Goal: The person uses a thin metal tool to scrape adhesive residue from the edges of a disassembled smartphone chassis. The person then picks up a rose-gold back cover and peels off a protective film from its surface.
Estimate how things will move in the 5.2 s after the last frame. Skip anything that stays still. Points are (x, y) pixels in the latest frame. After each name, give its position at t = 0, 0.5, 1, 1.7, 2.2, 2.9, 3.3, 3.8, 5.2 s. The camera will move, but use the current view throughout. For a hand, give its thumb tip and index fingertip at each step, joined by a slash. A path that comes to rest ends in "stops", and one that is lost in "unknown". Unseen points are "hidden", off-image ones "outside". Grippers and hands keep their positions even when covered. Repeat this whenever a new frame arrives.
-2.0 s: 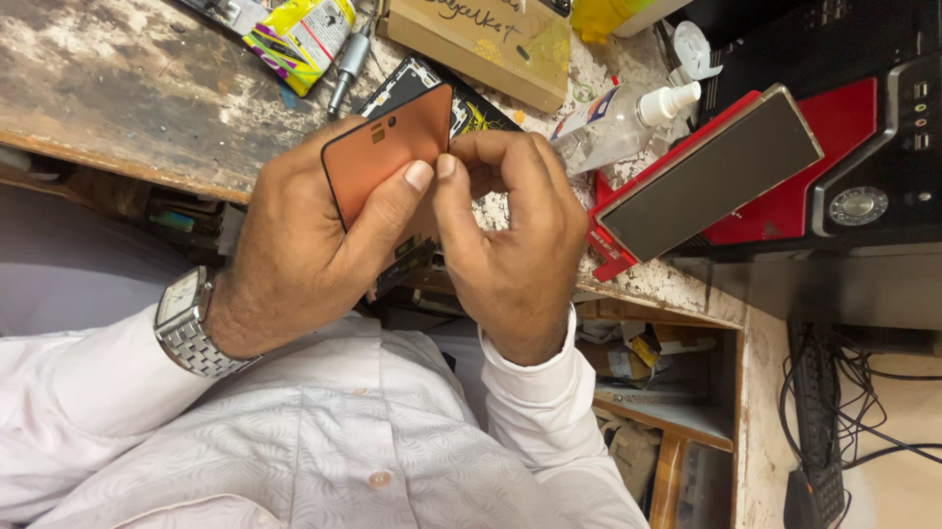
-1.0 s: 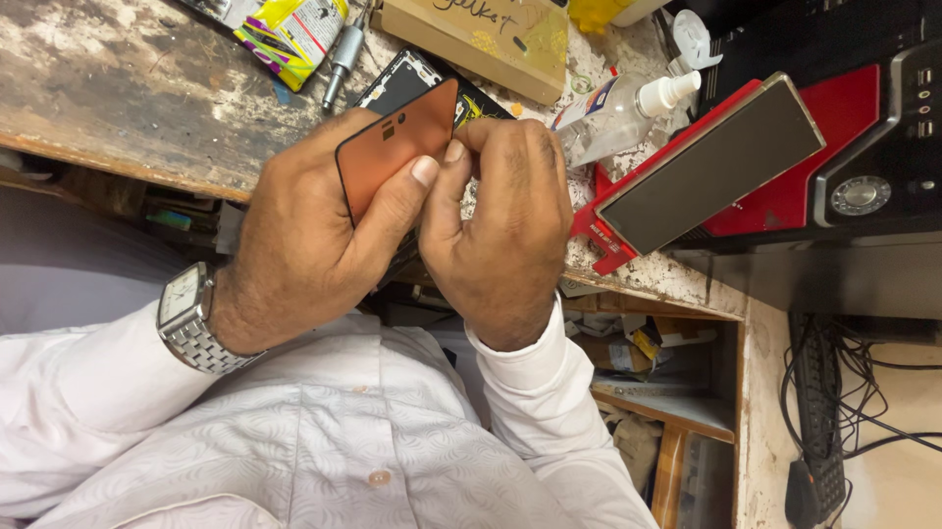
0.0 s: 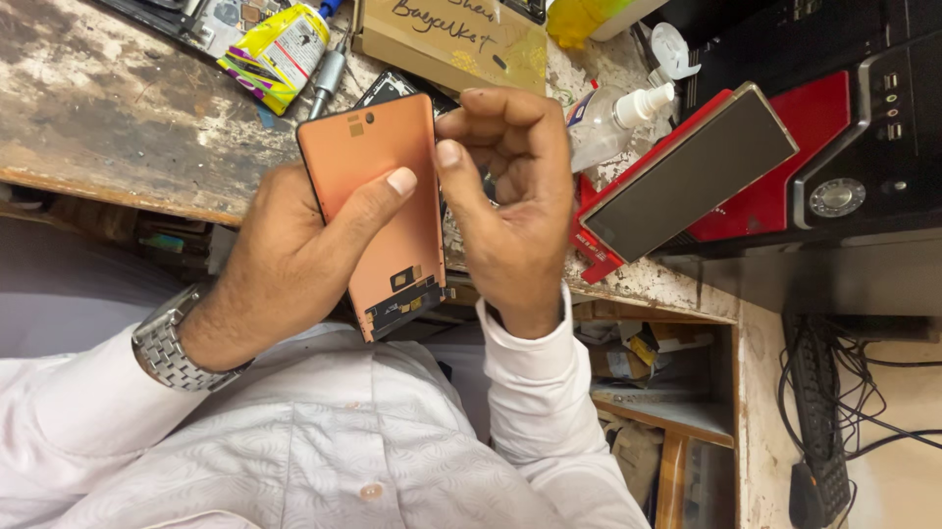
rose-gold phone panel with black flex circuit: (384, 215) (391, 216) (390, 217) (392, 220) (388, 218) (347, 165) (347, 161) (338, 161) (317, 155)
left hand: (398, 185)/(411, 194) (405, 191)/(413, 193) (406, 195)/(409, 203) (408, 199)/(411, 204) (406, 195)/(410, 203) (354, 127)/(376, 145) (351, 121)/(375, 129) (334, 112)/(366, 121) (184, 66)/(338, 99)
right hand: (446, 146)/(475, 109) (447, 129)/(481, 124) (441, 136)/(479, 125) (446, 154)/(487, 138) (448, 141)/(484, 134) (463, 176)/(468, 186) (432, 190)/(461, 184) (427, 198)/(454, 185) (398, 249)/(377, 242)

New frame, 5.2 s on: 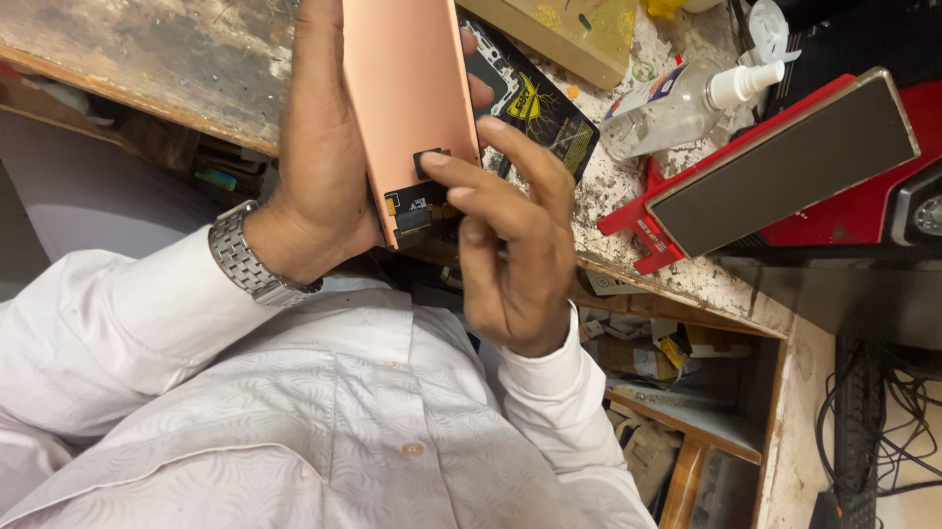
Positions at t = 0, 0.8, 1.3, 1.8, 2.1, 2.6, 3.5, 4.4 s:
rose-gold phone panel with black flex circuit: (412, 91) (403, 93) (395, 83) (378, 71) (378, 73) (383, 71) (363, 81) (375, 92)
left hand: outside/(443, 32) outside/(451, 39) outside/(446, 19) outside/(422, 33) outside/(416, 47) outside/(413, 61) outside/(388, 34) (244, 55)/(401, 59)
right hand: (482, 203)/(468, 190) (480, 236)/(519, 225) (369, 291)/(406, 197) (342, 314)/(381, 205) (346, 304)/(379, 196) (354, 326)/(386, 196) (391, 211)/(392, 208) (404, 217)/(408, 214)

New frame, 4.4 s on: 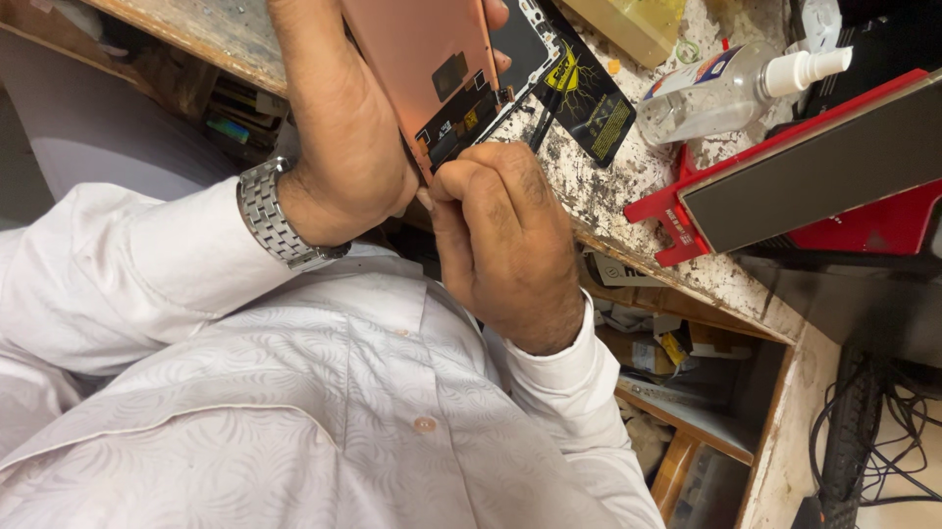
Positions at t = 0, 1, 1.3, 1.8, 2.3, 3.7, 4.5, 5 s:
rose-gold phone panel with black flex circuit: (424, 47) (416, 29) (422, 43) (433, 50) (431, 57) (441, 37) (441, 44) (439, 57)
left hand: outside/(454, 14) outside/(447, 3) outside/(449, 30) outside/(457, 27) outside/(456, 36) outside/(469, 20) outside/(474, 40) outside/(469, 21)
right hand: (437, 188)/(445, 184) (435, 196)/(442, 211) (442, 194)/(455, 228) (435, 189)/(473, 218) (441, 194)/(462, 230) (445, 191)/(482, 191) (453, 201)/(461, 189) (445, 201)/(477, 204)

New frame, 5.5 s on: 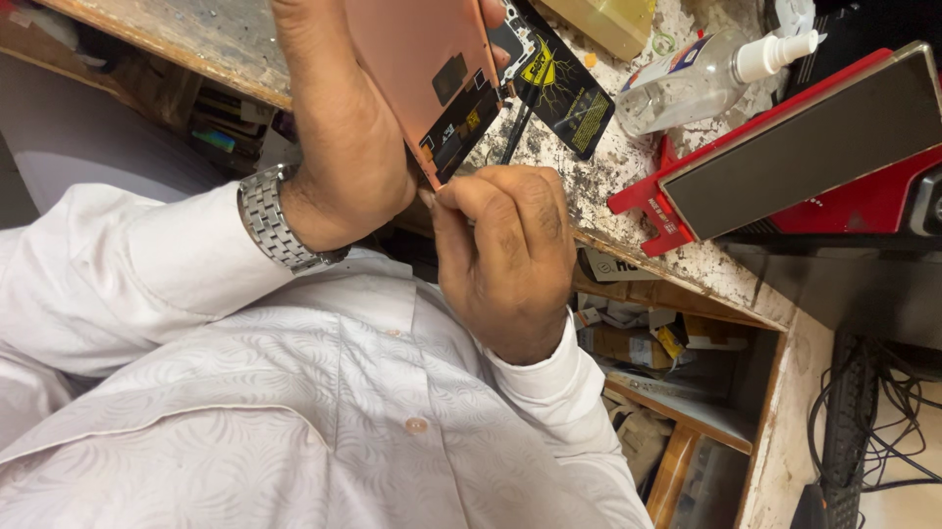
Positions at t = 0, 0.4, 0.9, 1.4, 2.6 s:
left hand: (270, 12)/(447, 22) outside/(455, 27) outside/(454, 42) (247, 22)/(456, 48) (241, 11)/(444, 37)
right hand: (441, 191)/(454, 190) (439, 192)/(449, 190) (431, 193)/(454, 200) (432, 199)/(464, 205) (431, 221)/(470, 236)

